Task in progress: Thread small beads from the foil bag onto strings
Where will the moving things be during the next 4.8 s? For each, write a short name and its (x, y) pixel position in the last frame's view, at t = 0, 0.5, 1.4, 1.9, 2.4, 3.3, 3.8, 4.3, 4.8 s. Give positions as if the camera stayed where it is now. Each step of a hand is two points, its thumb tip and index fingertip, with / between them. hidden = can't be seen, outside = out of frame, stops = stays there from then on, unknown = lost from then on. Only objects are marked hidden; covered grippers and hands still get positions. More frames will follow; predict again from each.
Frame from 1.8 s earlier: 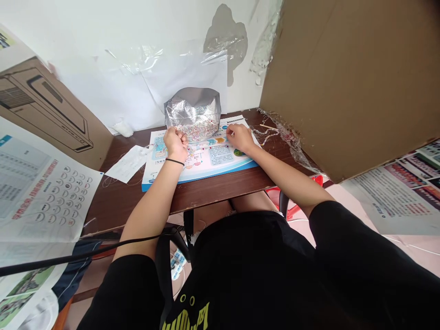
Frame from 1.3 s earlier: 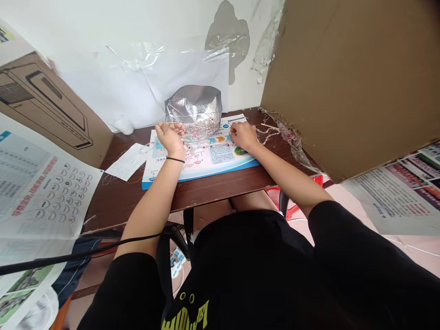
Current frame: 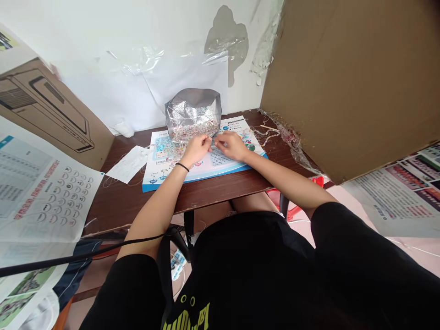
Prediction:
left hand: (209, 139)/(209, 147) (199, 141)/(201, 142) (200, 136)/(202, 133) (211, 143)/(213, 141) (212, 143)/(213, 140) (212, 142)/(213, 140) (213, 142)/(214, 142) (215, 140)/(215, 144) (214, 138)/(214, 146)

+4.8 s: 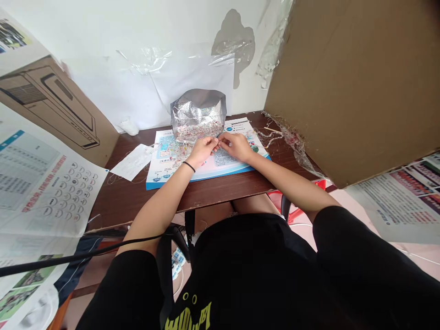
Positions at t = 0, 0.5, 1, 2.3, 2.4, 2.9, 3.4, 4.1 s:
thin beading string: (219, 140) (212, 137) (210, 139) (218, 138) stops
left hand: (218, 138)/(218, 145) (192, 124)/(192, 131) (169, 125)/(176, 128) (217, 138)/(216, 146) (213, 137)/(213, 144) (198, 139)/(199, 140) (196, 133)/(197, 136) (217, 140)/(219, 139)
right hand: (221, 143)/(218, 143) (230, 136)/(226, 137) (235, 135)/(230, 138) (220, 141)/(218, 142) (221, 140)/(219, 142) (221, 140)/(220, 144) (221, 142)/(219, 144) (224, 138)/(222, 141)

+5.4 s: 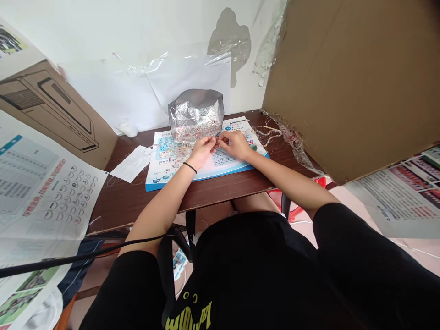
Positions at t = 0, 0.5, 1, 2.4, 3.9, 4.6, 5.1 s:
left hand: (217, 140)/(217, 141) (217, 137)/(217, 143) (217, 136)/(217, 144) (181, 115)/(185, 127) (192, 116)/(195, 126) (218, 136)/(216, 144) (196, 134)/(198, 138)
right hand: (220, 142)/(219, 145) (220, 141)/(219, 143) (219, 143)/(216, 141) (232, 134)/(228, 137) (235, 138)/(229, 138) (217, 144)/(215, 143) (221, 140)/(219, 143)

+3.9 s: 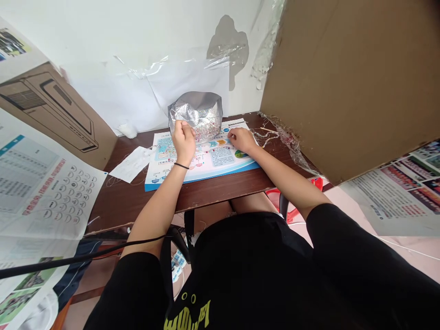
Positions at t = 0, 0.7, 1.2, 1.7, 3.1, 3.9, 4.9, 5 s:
left hand: (192, 118)/(194, 128) (217, 137)/(215, 146) (196, 136)/(197, 140) (196, 142)/(200, 144) (217, 142)/(216, 142) (217, 141)/(217, 144) (181, 127)/(182, 131) (175, 127)/(177, 130)
right hand: (234, 139)/(228, 139) (216, 145)/(214, 144) (220, 142)/(218, 144) (219, 146)/(216, 148) (220, 141)/(219, 144) (219, 143)/(215, 142) (231, 135)/(227, 137) (232, 135)/(228, 137)

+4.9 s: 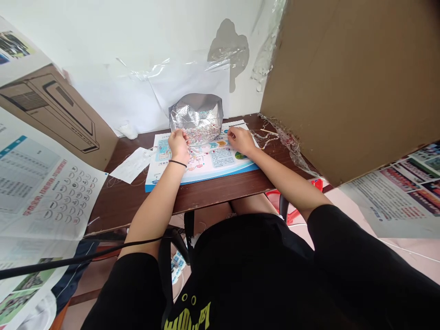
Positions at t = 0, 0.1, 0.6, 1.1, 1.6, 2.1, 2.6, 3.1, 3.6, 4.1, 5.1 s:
left hand: (181, 128)/(182, 132) (175, 128)/(178, 131) (181, 120)/(183, 130) (215, 143)/(214, 151) (211, 142)/(211, 149) (198, 143)/(199, 144) (195, 141)/(196, 142) (215, 144)/(218, 142) (217, 145)/(216, 141) stops
right hand: (231, 137)/(227, 138) (232, 137)/(228, 138) (233, 140)/(227, 140) (216, 147)/(213, 145) (220, 144)/(217, 148) (221, 147)/(218, 149) (220, 147)/(218, 150) (221, 140)/(219, 143) stops

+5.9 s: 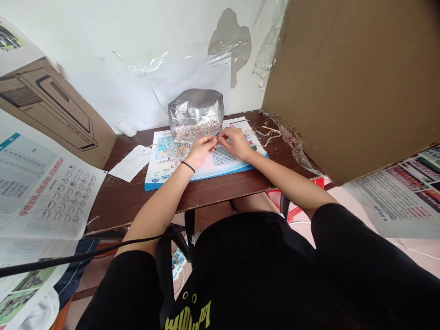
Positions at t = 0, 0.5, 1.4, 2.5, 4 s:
left hand: (219, 139)/(217, 139) (216, 140)/(215, 137) (217, 141)/(215, 137) (217, 138)/(216, 141) (178, 120)/(181, 126)
right hand: (220, 138)/(220, 142) (221, 138)/(221, 142) (221, 139)/(221, 142) (218, 141)/(216, 140) (231, 136)/(227, 139)

